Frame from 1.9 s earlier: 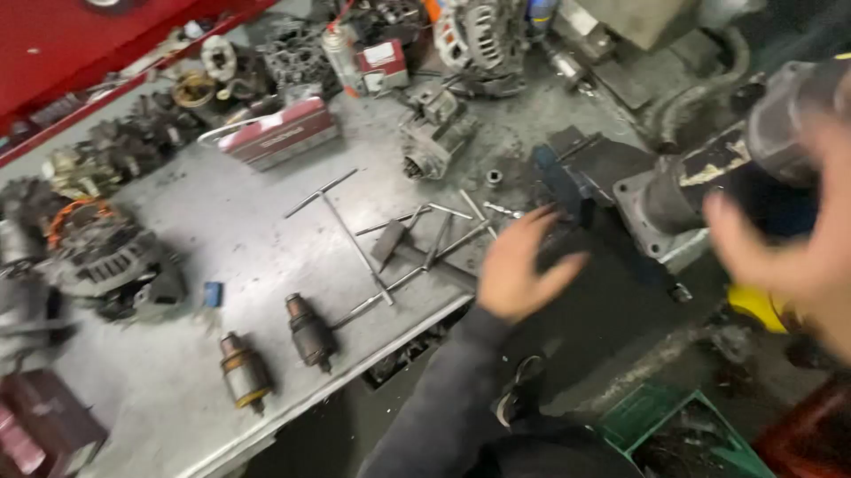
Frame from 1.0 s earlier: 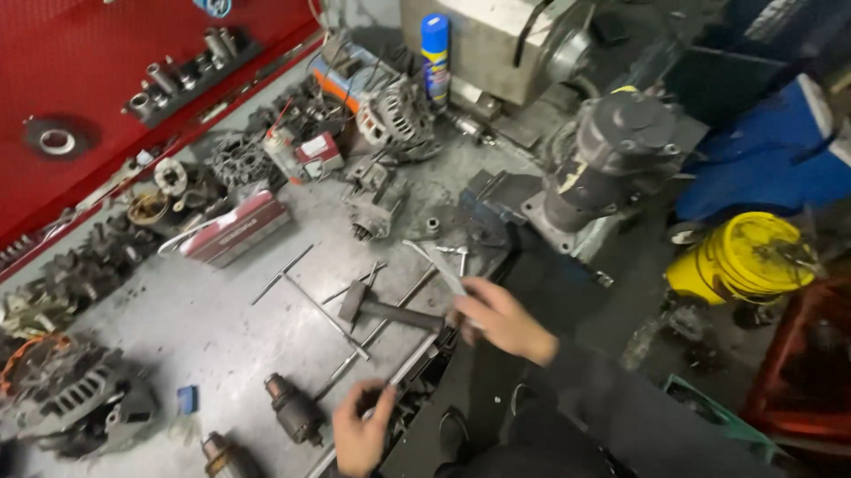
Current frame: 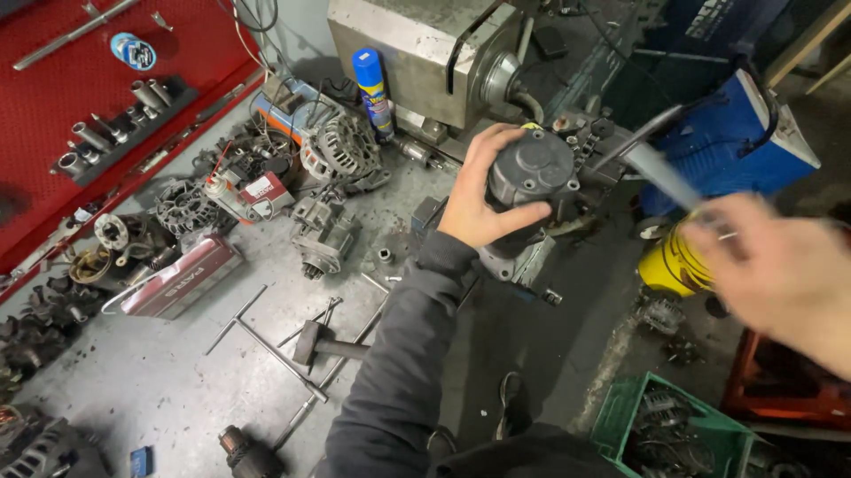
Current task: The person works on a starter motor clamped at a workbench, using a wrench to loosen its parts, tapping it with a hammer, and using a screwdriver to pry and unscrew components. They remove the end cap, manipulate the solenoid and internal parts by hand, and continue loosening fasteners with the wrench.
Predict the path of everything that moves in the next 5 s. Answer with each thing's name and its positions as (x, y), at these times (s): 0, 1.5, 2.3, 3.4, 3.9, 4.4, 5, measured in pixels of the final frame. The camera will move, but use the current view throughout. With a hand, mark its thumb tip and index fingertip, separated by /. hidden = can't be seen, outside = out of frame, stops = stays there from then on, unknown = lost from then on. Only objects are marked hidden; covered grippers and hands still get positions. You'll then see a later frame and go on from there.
short T-handle socket wrench: (664, 175) (629, 151) (764, 130) (551, 390) (554, 407) (558, 394) (668, 299)
left hand: (545, 210)/(523, 134) (491, 184)/(517, 138) (548, 209)/(498, 126) (525, 202)/(519, 153) (444, 144)/(436, 135) (542, 169)/(557, 136) (589, 191)/(560, 129)
right hand: (686, 231)/(709, 222) (661, 225)/(685, 201) (765, 209)/(762, 211) (542, 429)/(538, 425) (544, 441)/(546, 445) (543, 424)/(544, 427) (667, 348)/(654, 329)

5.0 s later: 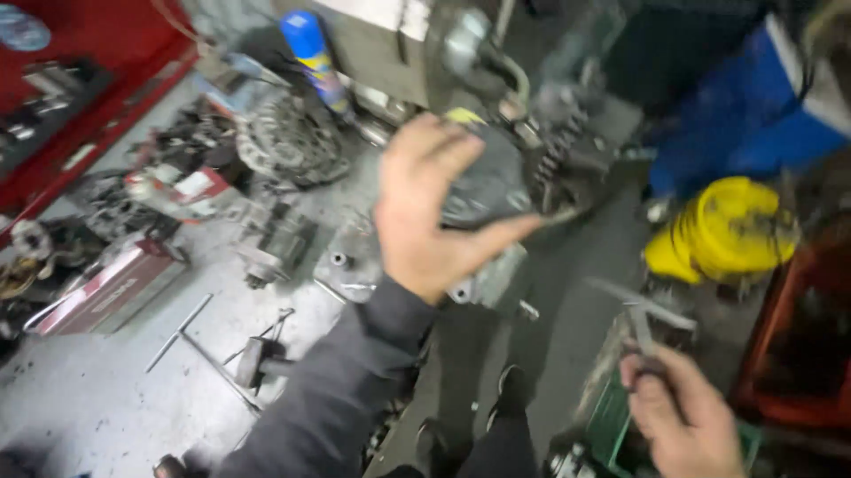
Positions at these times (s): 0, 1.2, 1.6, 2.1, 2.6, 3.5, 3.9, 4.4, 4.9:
short T-handle socket wrench: (644, 332) (604, 25) (538, 129) (602, 78) (604, 38) (693, 105) (624, 234) hidden hidden
left hand: (527, 216)/(472, 143) (545, 237)/(482, 173) (540, 225)/(480, 168) (456, 162)/(459, 153) (454, 187)/(462, 158) (502, 234)/(434, 156) (487, 259)/(438, 177) (474, 256)/(416, 173) (476, 262)/(427, 184)
right hand: (646, 379)/(636, 350) (692, 91)/(703, 125) (623, 138)/(614, 140) (689, 115)/(673, 124) (634, 91)/(638, 105) (726, 148)/(717, 174) (674, 248)/(646, 252) unknown

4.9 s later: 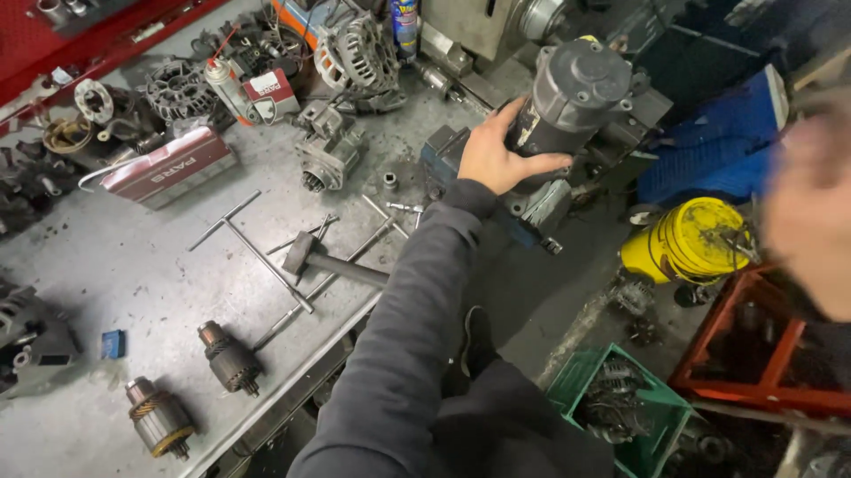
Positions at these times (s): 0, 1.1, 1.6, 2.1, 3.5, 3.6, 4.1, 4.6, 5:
short T-handle socket wrench: hidden (619, 62) (686, 26) (708, 90) (369, 220) stops
small sledge hammer: (326, 263) (326, 263) (326, 263) (326, 263) (326, 263) (326, 263) (323, 241) (188, 266) (182, 285)
left hand: (565, 162)/(529, 95) (563, 160)/(530, 93) (561, 158)/(526, 94) (534, 195)/(496, 141) (325, 313)/(313, 306) (359, 296)/(346, 284) (381, 256)/(389, 240) (175, 257)/(135, 245) (156, 271)/(124, 269)
right hand: (716, 169)/(725, 159) (665, 85)/(680, 72) (711, 84)/(722, 73) (667, 226)/(667, 214) (485, 278)/(494, 260) (498, 294)/(507, 278) (507, 318)/(514, 305) (451, 304)/(444, 286) (313, 248)/(312, 243)

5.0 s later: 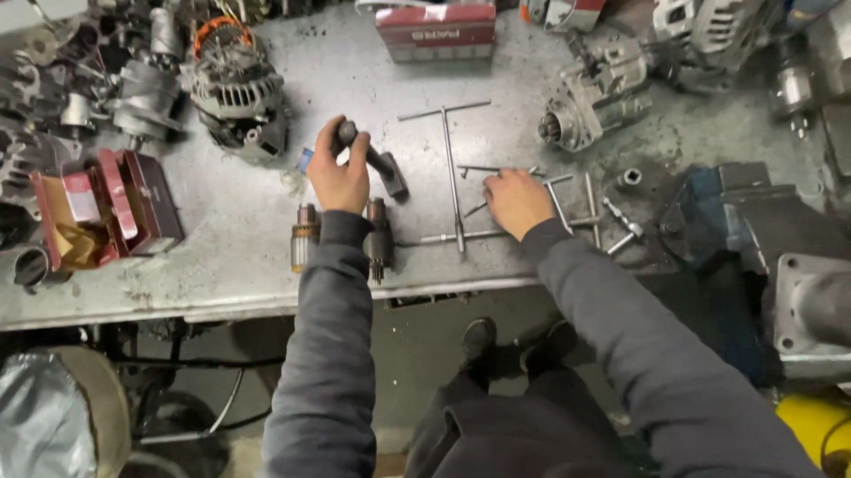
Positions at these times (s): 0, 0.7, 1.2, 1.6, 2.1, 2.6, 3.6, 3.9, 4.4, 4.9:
small sledge hammer: (372, 157) (356, 166) stops
left hand: (365, 135)/(345, 117) (451, 185)/(451, 184) (501, 215)/(503, 205) (639, 240)/(641, 226) outside outside outside outside (756, 163)/(760, 144) (488, 289)/(483, 280)
right hand: (490, 194)/(491, 189) outside outside outside outside outside outside outside outside (825, 437)/outside

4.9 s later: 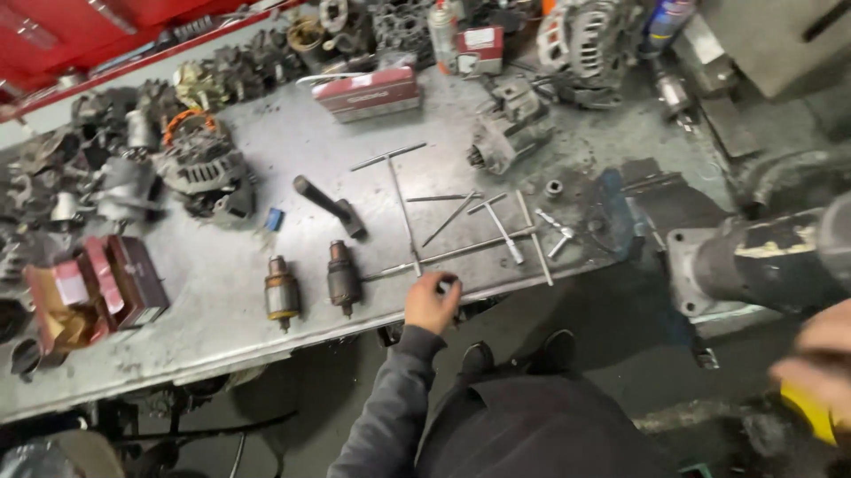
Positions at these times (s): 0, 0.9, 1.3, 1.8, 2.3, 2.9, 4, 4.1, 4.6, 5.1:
long T-handle wrench: (465, 248) (465, 248) (465, 248) (465, 248) (449, 244) (443, 249) (541, 311) stops
screwdriver bit socket: (386, 272) (386, 272) (386, 272) hidden hidden hidden outside outside outside hidden
left hand: (458, 283)/(454, 277) (431, 309)/(428, 303) (505, 315)/(502, 304) (352, 276)/(348, 271) (358, 280)/(350, 266) (361, 314)/(354, 306) (754, 338)/(815, 218) (789, 322)/outside (777, 317)/(841, 227) outside
right hand: (779, 365)/(803, 349) (498, 439)/(510, 414) (527, 445)/(542, 430) (482, 393)/(490, 378) (477, 396)/(486, 381) (391, 283)/(414, 283) outside outside outside outside

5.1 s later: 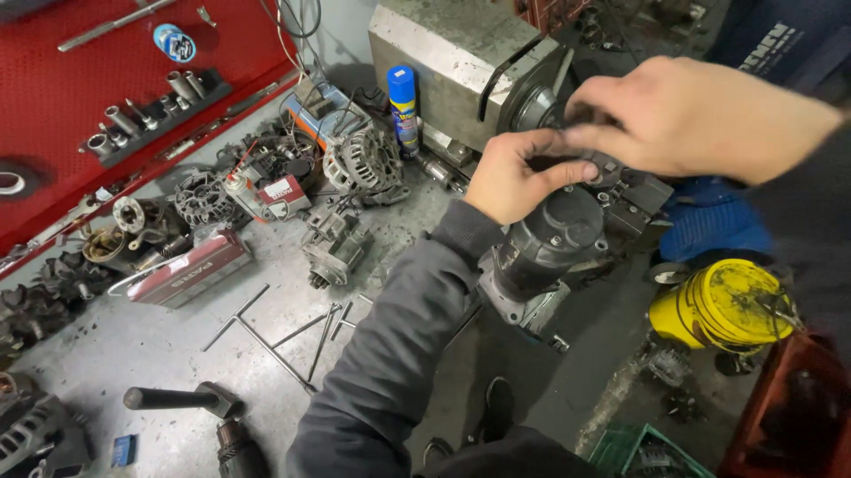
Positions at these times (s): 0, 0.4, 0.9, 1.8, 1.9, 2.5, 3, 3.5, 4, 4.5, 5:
left hand: (588, 174)/(578, 157) (584, 176)/(577, 165) (572, 178)/(577, 167) (588, 171)/(567, 146) (591, 173)/(570, 154) (575, 174)/(586, 166) (578, 179)/(572, 163) (597, 184)/(575, 163) (580, 181)/(589, 170) (574, 193)/(580, 174) (585, 188)/(565, 174)
right hand: (578, 147)/(581, 115) (591, 163)/(599, 139) (585, 156)/(602, 149) (571, 147)/(615, 145) (574, 145)/(623, 147) (573, 152)/(620, 151) (585, 165)/(609, 149) (591, 165)/(602, 153) (598, 155)/(625, 150) (579, 173)/(621, 167) (597, 180)/(608, 163)

